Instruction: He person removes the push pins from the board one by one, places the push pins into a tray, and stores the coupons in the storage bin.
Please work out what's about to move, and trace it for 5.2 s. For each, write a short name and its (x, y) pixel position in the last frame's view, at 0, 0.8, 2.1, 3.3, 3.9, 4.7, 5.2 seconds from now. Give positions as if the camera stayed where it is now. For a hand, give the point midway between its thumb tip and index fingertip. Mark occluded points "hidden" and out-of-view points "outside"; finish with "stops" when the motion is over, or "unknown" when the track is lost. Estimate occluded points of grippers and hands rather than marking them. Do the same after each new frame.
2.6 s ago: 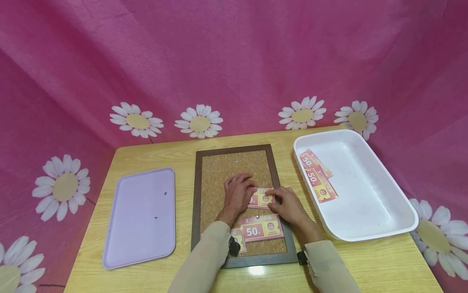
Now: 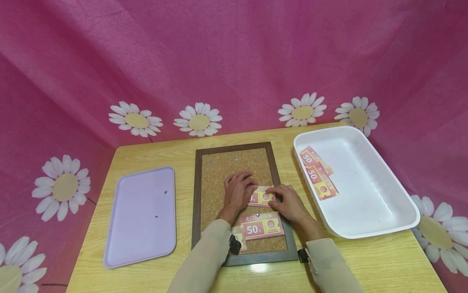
pink and yellow 50 coupon: (259, 196) (259, 196) (260, 196) (261, 189) (267, 187) (277, 181) (290, 177)
small metal push pin: hidden hidden (253, 186) (243, 188) (231, 188) (210, 187) (202, 188)
left hand: (258, 183) (257, 183) (256, 182) (246, 186) (234, 186) (214, 185) (206, 185)
right hand: (269, 194) (268, 194) (269, 194) (275, 186) (281, 183) (292, 180) (305, 177)

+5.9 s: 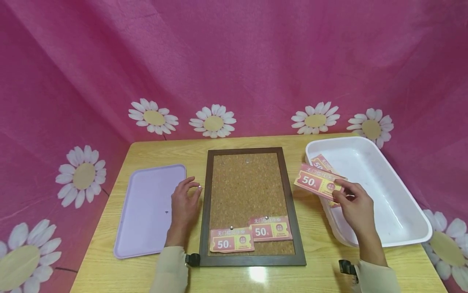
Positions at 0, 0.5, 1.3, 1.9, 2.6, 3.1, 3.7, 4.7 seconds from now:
pink and yellow 50 coupon: (320, 182) (327, 184) (336, 187) (341, 187) (341, 190) (337, 194) stops
small metal push pin: (200, 187) (190, 192) (178, 199) (172, 203) (168, 206) hidden hidden hidden
left hand: (205, 185) (195, 188) (184, 195) (178, 199) (174, 203) (175, 204) (176, 206) (179, 205)
right hand: (334, 184) (341, 186) (349, 190) (353, 192) (350, 196) (343, 200) (337, 206) (327, 196)

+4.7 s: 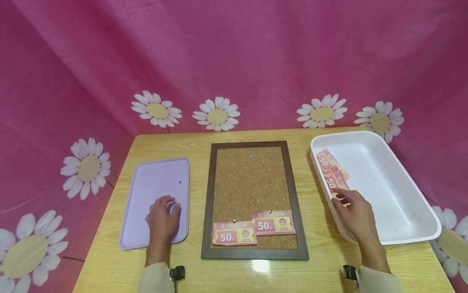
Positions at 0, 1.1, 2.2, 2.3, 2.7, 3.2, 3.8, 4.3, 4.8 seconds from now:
left hand: (182, 199) (204, 202) (218, 206) (219, 206) (222, 208) (228, 212) (235, 216) stops
right hand: (331, 192) (295, 204) (267, 219) (267, 220) (264, 221) (260, 223) (256, 226) (255, 227) (251, 229)

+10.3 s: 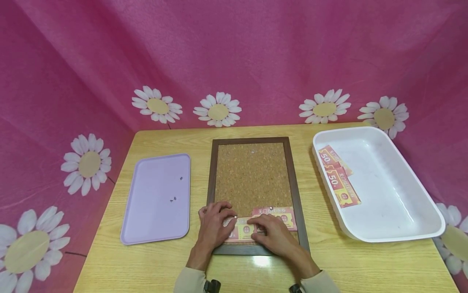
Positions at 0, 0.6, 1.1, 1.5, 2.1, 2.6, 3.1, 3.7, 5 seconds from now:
pink and yellow 50 coupon: (236, 230) (236, 230) (236, 230) (236, 230) (236, 230) (236, 230) (237, 229) (249, 217) (271, 201)
small metal push pin: (235, 217) (236, 217) (236, 217) (235, 216) (235, 217) (236, 216) (233, 215) (230, 212) (216, 207)
left hand: (239, 214) (239, 214) (239, 214) (240, 214) (240, 215) (240, 214) (237, 213) (235, 210) (220, 205)
right hand: (252, 225) (252, 225) (252, 225) (252, 225) (252, 225) (252, 225) (253, 224) (264, 215) (286, 201)

